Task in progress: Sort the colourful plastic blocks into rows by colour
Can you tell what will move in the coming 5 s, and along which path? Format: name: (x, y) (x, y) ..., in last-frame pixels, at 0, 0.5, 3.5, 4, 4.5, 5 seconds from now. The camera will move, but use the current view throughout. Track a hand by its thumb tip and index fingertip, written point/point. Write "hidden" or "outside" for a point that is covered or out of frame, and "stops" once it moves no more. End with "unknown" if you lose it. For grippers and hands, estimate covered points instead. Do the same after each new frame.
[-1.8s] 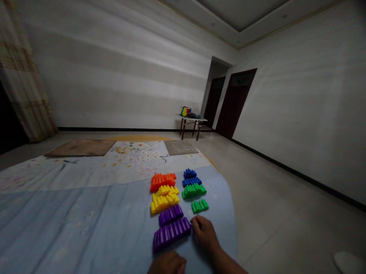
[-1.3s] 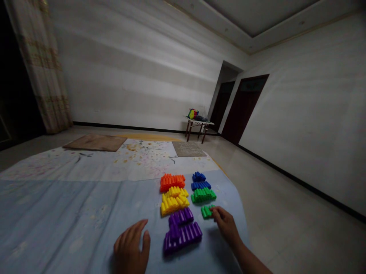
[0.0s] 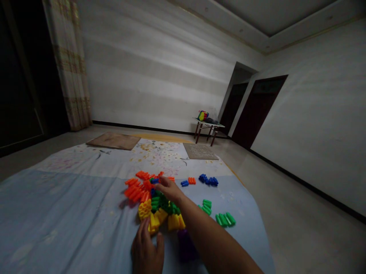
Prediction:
pile of colourful plastic blocks: (166, 204) (166, 207) (139, 202) (135, 204) (129, 204) (128, 209)
right hand: (156, 186)/(159, 178) (225, 253)/(220, 211) (173, 184)/(177, 176) (186, 189)/(187, 184) unknown

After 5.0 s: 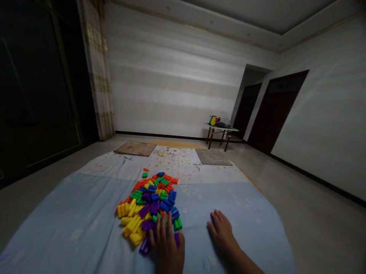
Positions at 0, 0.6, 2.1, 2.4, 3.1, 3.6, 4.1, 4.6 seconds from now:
pile of colourful plastic blocks: (150, 207) (149, 208) (141, 200) (134, 197) (148, 204) (135, 214) (142, 206) (142, 206)
left hand: (177, 232)/(171, 215) (156, 234)/(161, 216) (160, 175)/(159, 172) (162, 172)/(156, 170) (157, 205)/(162, 198) (180, 221)/(180, 209) (176, 247)/(179, 231) (173, 263)/(179, 240)
right hand: (209, 222)/(210, 214) (209, 230)/(211, 218) unknown

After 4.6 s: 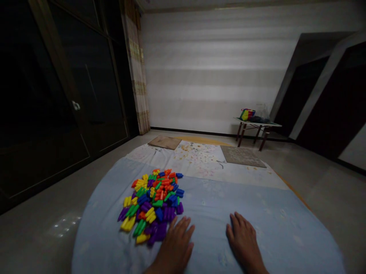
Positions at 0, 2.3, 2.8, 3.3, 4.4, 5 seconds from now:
right hand: (229, 227)/(232, 217) (226, 225)/(226, 213) (226, 229)/(223, 216) (229, 232)/(227, 221) stops

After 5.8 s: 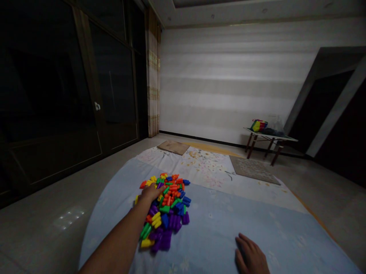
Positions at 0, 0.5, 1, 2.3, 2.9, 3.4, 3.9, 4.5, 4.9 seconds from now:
pile of colourful plastic blocks: (164, 206) (163, 207) (167, 208) (164, 210) (167, 205) (172, 204) (181, 206) (186, 207) (183, 210)
left hand: (165, 187)/(157, 186) (178, 208)/(178, 198) (149, 202)/(145, 197) (128, 204)/(128, 198) (121, 214)/(126, 208) (125, 210)/(126, 204) (135, 209)/(126, 201) stops
right hand: (238, 251)/(236, 241) (238, 251)/(236, 241) (232, 240)/(230, 232) (216, 240)/(213, 231) (126, 225)/(130, 209) (137, 225)/(141, 211) (175, 230)/(177, 216) (149, 248)/(152, 232) (171, 224)/(173, 214)

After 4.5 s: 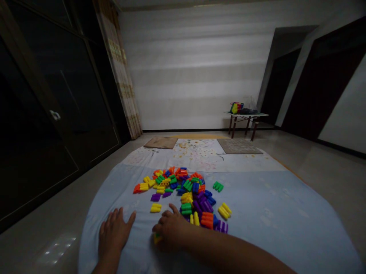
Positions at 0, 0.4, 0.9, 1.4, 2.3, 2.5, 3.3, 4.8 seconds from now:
pile of colourful plastic blocks: (186, 196) (184, 200) (185, 195) (194, 203) (194, 202) (194, 203) (198, 208) (194, 210)
left hand: (133, 214)/(120, 209) (132, 215)/(120, 210) (129, 223)/(125, 212) (131, 221)/(123, 210) (129, 225)/(124, 211) (130, 222)/(123, 210) (131, 218)/(123, 208) unknown
right hand: (157, 247)/(157, 231) (175, 217)/(175, 207) (131, 196)/(135, 185) (173, 198)/(172, 188) (168, 173)/(169, 170) unknown

